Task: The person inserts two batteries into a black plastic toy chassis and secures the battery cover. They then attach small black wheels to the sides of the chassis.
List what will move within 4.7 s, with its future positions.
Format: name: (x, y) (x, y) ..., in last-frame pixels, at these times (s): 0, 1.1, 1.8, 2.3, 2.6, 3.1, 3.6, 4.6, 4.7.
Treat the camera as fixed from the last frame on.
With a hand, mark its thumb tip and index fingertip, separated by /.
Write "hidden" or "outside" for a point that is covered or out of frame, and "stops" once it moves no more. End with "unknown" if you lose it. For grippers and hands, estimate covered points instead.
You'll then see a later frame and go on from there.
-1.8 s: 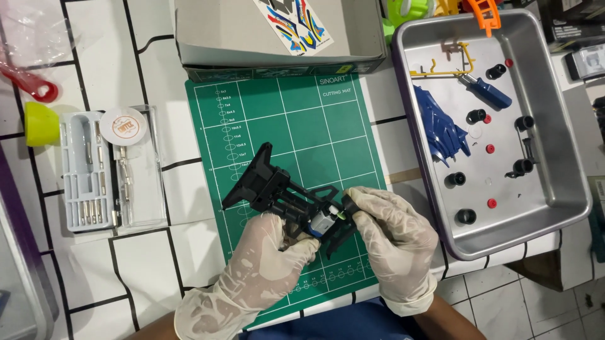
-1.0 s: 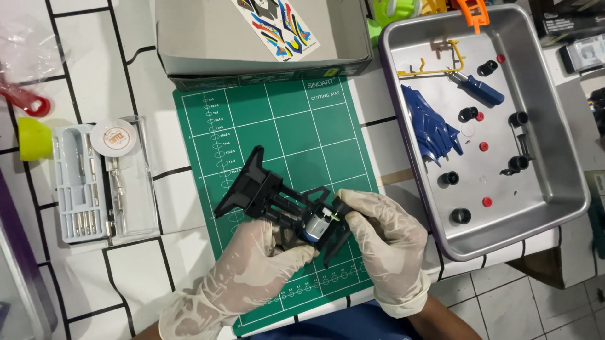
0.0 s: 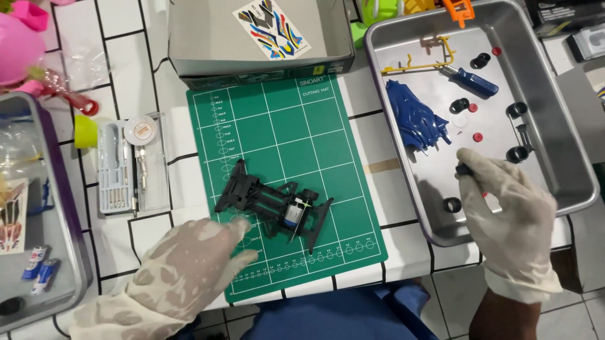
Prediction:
black toy car chassis: (270, 205) (273, 214) (276, 212) (283, 226) stops
small black wheel: (308, 196) (252, 178) (252, 188) (254, 189) (254, 189) (254, 189) hidden hidden hidden
small black wheel hub: (463, 169) (347, 203) (339, 182) (550, 204) (584, 224) (440, 225) (303, 172) (299, 186) (300, 185)
small black tire: (452, 205) (452, 205) (452, 205) (452, 205) (438, 208) (404, 215) (269, 169) (295, 197) (300, 204)
left hand: (259, 256)/(247, 230) (278, 185)/(280, 180) (256, 197)/(267, 180) (361, 229)/(384, 203) (454, 192)/(456, 197) (411, 227)/(422, 205) (271, 184)/(271, 157) (298, 198)/(278, 174) (300, 199)/(280, 200)
right hand: (462, 182)/(467, 150) (350, 211)/(343, 192) (342, 188)/(336, 168) (543, 209)/(562, 187) (574, 232)/(598, 208) (441, 233)/(451, 208) (299, 188)/(297, 166) (306, 198)/(306, 173) (303, 203)/(308, 178)

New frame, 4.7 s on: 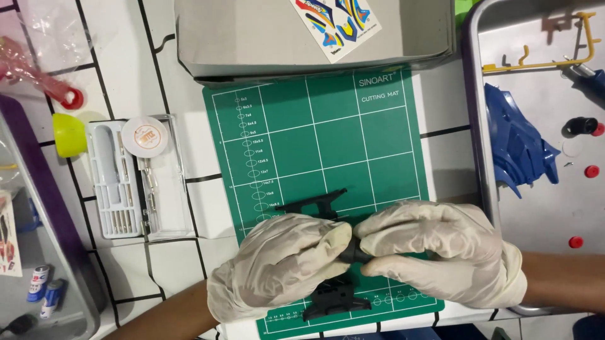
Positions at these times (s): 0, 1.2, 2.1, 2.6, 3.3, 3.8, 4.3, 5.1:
small black wheel hub: (360, 250) (344, 258) (344, 253) (351, 258) (354, 244) (358, 259) (371, 308) outside
small black tire: (348, 252) (342, 261) (344, 257) (351, 260) (354, 246) (358, 260) (371, 308) outside
left hand: (350, 249)/(325, 250) (336, 274)/(334, 247) (348, 260)/(338, 221) (349, 266)/(349, 237) (353, 252)/(340, 227) (351, 261)/(340, 246) (362, 313)/(354, 284) outside
right hand: (365, 278)/(376, 248) (356, 276)/(351, 238) (359, 268)/(363, 237) (363, 269)/(359, 239) (367, 258)/(363, 218) (367, 270)/(361, 245) (385, 329)/(385, 276) outside

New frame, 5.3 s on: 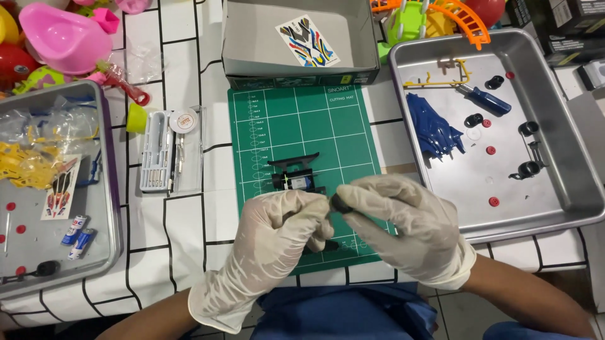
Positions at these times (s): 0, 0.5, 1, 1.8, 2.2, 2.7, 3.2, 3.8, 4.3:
black toy car chassis: (299, 186) (299, 186) (287, 170) (284, 153) (284, 153) (275, 142) (279, 146) (279, 149) (278, 151)
small black wheel: (277, 180) (277, 180) hidden hidden hidden hidden hidden hidden (286, 198)
small black wheel hub: (339, 203) (350, 181) (341, 157) (297, 146) (296, 149) (296, 146) (297, 150) (296, 157) hidden
small black tire: (339, 203) (350, 181) (341, 157) (297, 146) (296, 149) (296, 146) (297, 150) (296, 157) hidden
left hand: (328, 205)/(331, 212) (281, 180)/(281, 134) (277, 184)/(273, 176) (297, 198)/(289, 185) (296, 197)/(287, 186) (294, 195)/(284, 186) (295, 197)/(286, 187) (295, 198)/(281, 190) (289, 189)/(291, 190)
right hand: (342, 208)/(348, 190) (352, 194)/(350, 174) (343, 170)/(342, 152) (302, 156)/(299, 139) (302, 158)/(297, 141) (284, 206)/(291, 139) (286, 197)/(291, 141) (290, 202)/(290, 146) (287, 207)/(287, 143)

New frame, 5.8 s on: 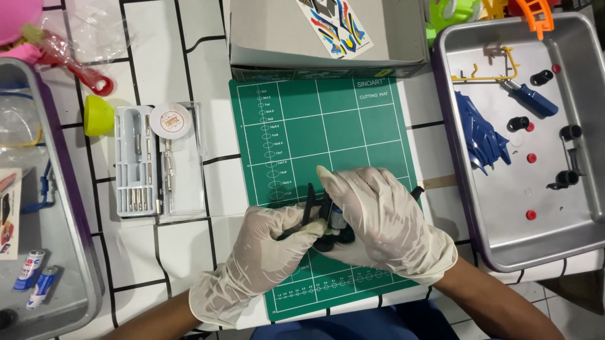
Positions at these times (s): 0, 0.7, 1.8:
right hand: (344, 188)/(324, 168) (306, 239)/(316, 168) (307, 245)/(316, 171)

